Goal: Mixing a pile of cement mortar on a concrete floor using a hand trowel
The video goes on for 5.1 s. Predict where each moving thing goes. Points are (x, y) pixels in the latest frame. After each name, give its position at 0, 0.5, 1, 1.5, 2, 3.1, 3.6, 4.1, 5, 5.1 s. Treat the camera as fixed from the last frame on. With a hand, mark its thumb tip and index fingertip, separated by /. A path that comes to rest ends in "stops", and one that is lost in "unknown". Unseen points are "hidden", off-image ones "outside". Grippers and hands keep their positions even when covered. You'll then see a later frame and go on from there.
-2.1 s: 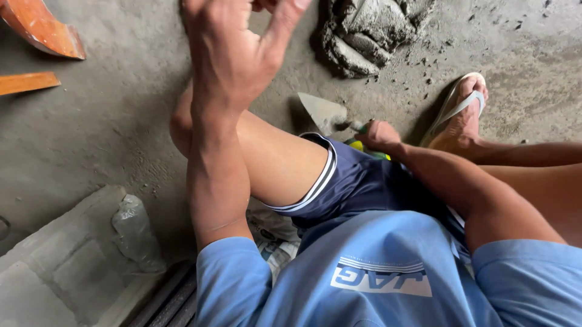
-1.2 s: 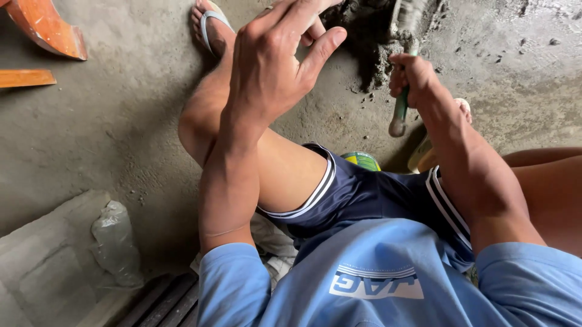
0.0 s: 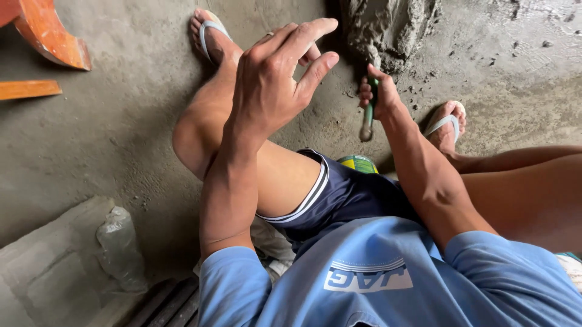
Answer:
hand trowel with green handle: (375, 62) (384, 67) (400, 97) (392, 63) (378, 68) outside (380, 28) (440, 24) (416, 117) (417, 107)
left hand: (335, 53)/(334, 24) (345, 69)/(347, 42) (353, 70)/(354, 45) (333, 66)/(333, 40) (320, 81)/(320, 50) (307, 77)/(309, 41) (328, 83)/(332, 44) (340, 86)/(339, 52) (342, 82)/(351, 42) (332, 86)/(338, 44)
right hand: (366, 67)/(368, 81) (370, 81)/(372, 87) (377, 101)/(374, 108) (368, 73)/(370, 78) (363, 92)/(371, 86) (404, 31)/(411, 27) (373, 58)/(378, 55) (430, 17)/(435, 36) (427, 120)/(440, 123) (414, 100)/(438, 111)

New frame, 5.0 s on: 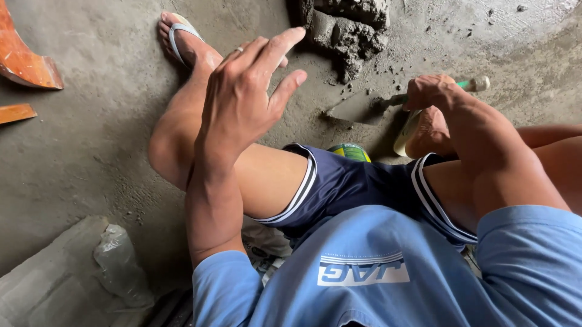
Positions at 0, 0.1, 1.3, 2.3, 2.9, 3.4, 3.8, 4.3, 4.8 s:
hand trowel with green handle: (396, 100) (395, 90) (355, 25) (330, 49) (332, 87) (330, 54) (349, 32) (370, 14) (340, 76)
left hand: (301, 73)/(301, 31) (293, 79)/(290, 35) (290, 69)/(285, 19) (250, 74)/(245, 44) (260, 63)/(257, 35) (246, 56)/(243, 31) (281, 64)/(275, 35) (279, 74)/(273, 45) (308, 79)/(306, 53)
right hand: (407, 102)/(420, 104) (391, 84)/(416, 91) (347, 47)/(355, 64) (362, 64)/(364, 67) (346, 102)/(362, 109) (343, 69)/(354, 89) (351, 73)/(351, 90) (362, 53)/(351, 85) (339, 122)/(348, 127)

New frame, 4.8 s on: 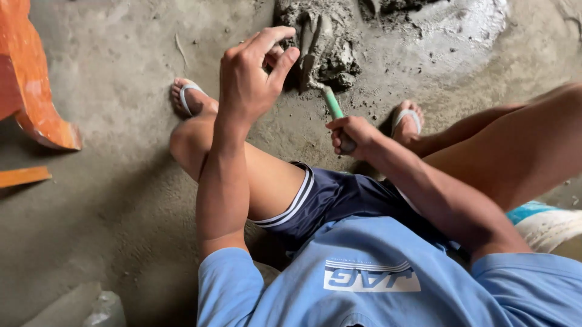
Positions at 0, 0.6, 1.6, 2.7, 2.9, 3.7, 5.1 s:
hand trowel with green handle: (324, 88) (358, 29) (344, 59) (343, 76) (331, 89) (359, 94) (383, 7)
left hand: (298, 50)/(295, 36) (361, 69)/(359, 67) (338, 70)/(338, 93) (338, 85)/(347, 110) (324, 94)/(335, 116) (349, 98)/(365, 117) (404, 106)/(398, 84)
right hand: (328, 126)/(336, 129) (438, 56)/(439, 64) (467, 34)/(492, 22) (461, 34)/(473, 9) (455, 31)/outside (445, 21)/outside (381, 48)/(384, 45)

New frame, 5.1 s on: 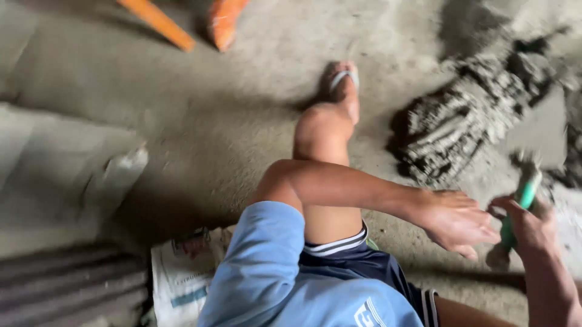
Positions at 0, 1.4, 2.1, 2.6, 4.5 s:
hand trowel with green handle: (529, 171) (411, 201) (416, 183) (429, 164) (404, 210)
left hand: (473, 257)/(484, 236) (442, 276)/(439, 270) (437, 268)/(433, 266) (439, 268)/(431, 271) (428, 270)/(432, 262)
right hand: (496, 197)/(501, 197) (412, 219)/(421, 226) (410, 198)/(418, 204) (413, 173)/(415, 194) (410, 232)/(423, 244)

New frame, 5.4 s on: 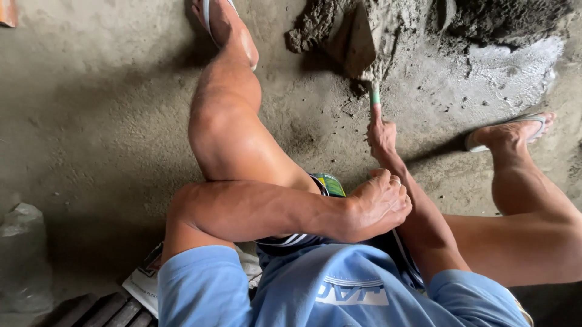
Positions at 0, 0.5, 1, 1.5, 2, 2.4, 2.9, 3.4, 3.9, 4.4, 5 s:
hand trowel with green handle: (372, 80) (353, 52) (308, 94) (319, 47) (387, 68) (322, 87) (344, 91) (388, 65) (344, 130) (347, 85) (394, 75)
left hand: (395, 209)/(398, 195) (395, 211)/(394, 198) (391, 211)/(389, 198) (386, 198)/(390, 184) (405, 190)/(396, 185) (407, 202)/(395, 208) (399, 199)/(394, 192) (393, 218)/(396, 207) (392, 205)/(394, 195) (394, 198)/(391, 189) (396, 191)/(391, 185)
right hand: (374, 105)/(370, 132) (349, 86)/(355, 94) (316, 122)/(318, 139) (309, 75)/(312, 90) (385, 100)/(371, 116) (321, 136)/(326, 138) (336, 134)/(343, 132) (408, 94)/(414, 111) (360, 148)/(373, 158) (344, 119)/(357, 127) (378, 107)/(369, 129)

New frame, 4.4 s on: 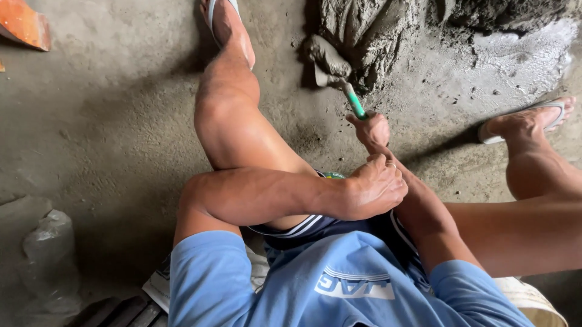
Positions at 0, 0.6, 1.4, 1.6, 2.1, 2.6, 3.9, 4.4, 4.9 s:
hand trowel with green handle: (346, 87) (388, 71) (344, 78) (315, 86) (332, 64) (376, 44) (391, 107) (394, 131) (377, 100)
left hand: (395, 192)/(392, 184) (397, 185)/(393, 180) (403, 195)/(401, 191) (404, 204)/(407, 199) (398, 186)/(399, 184) (405, 197)/(400, 196) (397, 194)/(403, 182) (397, 195)/(404, 183) (391, 185)/(397, 175)
right hand: (345, 120)/(359, 127) (374, 104)/(367, 126) (353, 104)/(360, 123) (322, 124)/(328, 133) (326, 104)/(335, 107) (359, 98)/(353, 111) (402, 127)/(404, 134) (413, 147)/(423, 145) (386, 115)/(395, 116)

